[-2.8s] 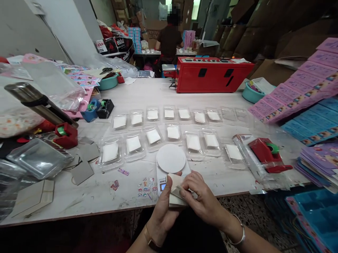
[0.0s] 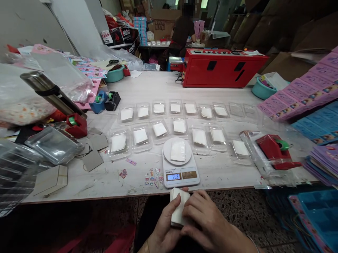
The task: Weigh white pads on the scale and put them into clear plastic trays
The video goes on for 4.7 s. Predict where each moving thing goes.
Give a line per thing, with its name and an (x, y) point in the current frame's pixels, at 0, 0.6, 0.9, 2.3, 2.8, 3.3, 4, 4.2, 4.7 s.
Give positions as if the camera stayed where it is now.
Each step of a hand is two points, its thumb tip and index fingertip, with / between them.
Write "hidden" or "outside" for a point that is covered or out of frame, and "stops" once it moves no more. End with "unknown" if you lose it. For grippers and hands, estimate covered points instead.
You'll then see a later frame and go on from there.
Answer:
thick stack of white pads: (180, 207) (144, 180) (171, 164) hidden hidden (110, 175) (191, 187) (195, 190) (188, 183)
thin bunch of white pads: (178, 151) (178, 151) (177, 149) (97, 121) (100, 123) stops
left hand: (180, 196)/(185, 193) (141, 180)/(156, 163) (168, 161)/(178, 150) unknown
right hand: (185, 220)/(186, 220) (184, 142)/(183, 137) (177, 143)/(178, 140) (98, 116)/(100, 117) (104, 119)/(101, 115) (112, 104)/(111, 107) (193, 199)/(193, 200) (197, 201)/(198, 203) (193, 186)/(195, 192)

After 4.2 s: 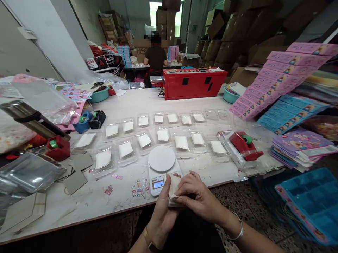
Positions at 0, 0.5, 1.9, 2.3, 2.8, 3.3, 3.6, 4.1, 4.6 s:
thick stack of white pads: (175, 190) (169, 186) (150, 185) (149, 182) (154, 173) (112, 195) (121, 198) (131, 197) (135, 193)
thin bunch of white pads: hidden hidden (158, 167) (161, 160) (163, 156) stops
left hand: (169, 174)/(178, 178) (165, 171)/(174, 173) (149, 176)/(158, 176) (147, 176)/(156, 169) (153, 167)/(161, 161) (107, 191)/(117, 174) (112, 193)/(124, 182) (127, 189)/(135, 180) (132, 184)/(140, 178)
right hand: (176, 199)/(177, 201) (173, 187)/(175, 192) (162, 157)/(162, 159) (161, 150)/(165, 153) (163, 146)/(162, 149) (192, 161)/(192, 165) (189, 171)/(189, 174) (169, 167)/(168, 164) (165, 161)/(166, 164)

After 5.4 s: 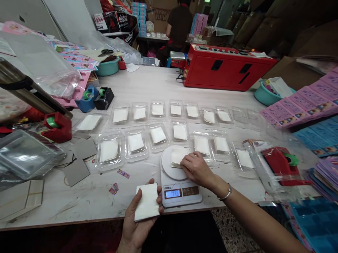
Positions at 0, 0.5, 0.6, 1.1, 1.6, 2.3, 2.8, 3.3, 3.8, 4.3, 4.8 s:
thick stack of white pads: (147, 202) (151, 200) (152, 199) (167, 186) (170, 192) (126, 216) (132, 211) (141, 205) (180, 216) (183, 223) (140, 217)
left hand: (145, 190)/(152, 182) (148, 188)/(156, 180) (149, 187)/(157, 179) (164, 172)/(172, 170) (167, 184)/(174, 173) (127, 211)/(130, 185) (132, 205)/(136, 182) (141, 196)/(146, 177) (173, 196)/(188, 200) (183, 215)/(195, 216) (140, 211)/(148, 189)
right hand: (183, 164)/(182, 167) (184, 164)/(183, 167) (184, 164)/(183, 167) (193, 157)/(192, 160) (179, 212)/(173, 212) (203, 171)/(201, 167) (177, 167)/(182, 163) (185, 183)/(188, 187) (183, 200)/(185, 201) (182, 199)/(181, 199) (181, 166)/(182, 165)

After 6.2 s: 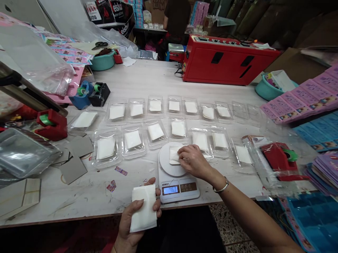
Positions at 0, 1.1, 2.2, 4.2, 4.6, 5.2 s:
thick stack of white pads: (144, 207) (138, 197) (175, 179) hidden (182, 163) (184, 198)
thin bunch of white pads: (177, 155) (177, 155) (178, 155) (240, 110) stops
left hand: (143, 201)/(152, 183) (137, 195)/(145, 172) (176, 177)/(180, 159) unknown
right hand: (181, 158)/(180, 162) (181, 153)/(180, 145) (177, 153)/(174, 148) (236, 107)/(236, 105) (247, 109)/(241, 108) (187, 215)/(182, 206)

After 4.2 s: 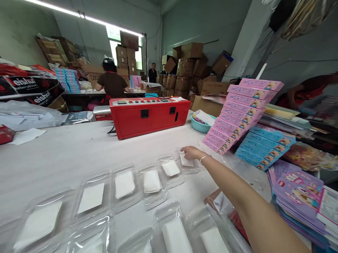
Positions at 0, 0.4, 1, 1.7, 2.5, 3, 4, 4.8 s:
right hand: (181, 156)/(181, 152) (183, 181)/(178, 177) unknown

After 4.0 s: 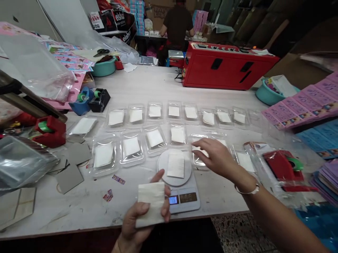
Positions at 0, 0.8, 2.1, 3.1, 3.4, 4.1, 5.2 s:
thick stack of white pads: (151, 204) (109, 249) (135, 217) (161, 197) (171, 203) (130, 216) (142, 212)
left hand: (150, 204)/(160, 173) (106, 248)/(118, 205) (133, 207)/(143, 193) (160, 183)/(167, 178) (166, 184)/(178, 184) (125, 202)/(137, 192) (142, 200)/(150, 190)
right hand: (195, 151)/(192, 149) (210, 200)/(206, 201) (179, 173)/(179, 176) (193, 164)/(194, 168) (184, 214)/(179, 217) (198, 181)/(195, 184) (179, 170)/(179, 173)

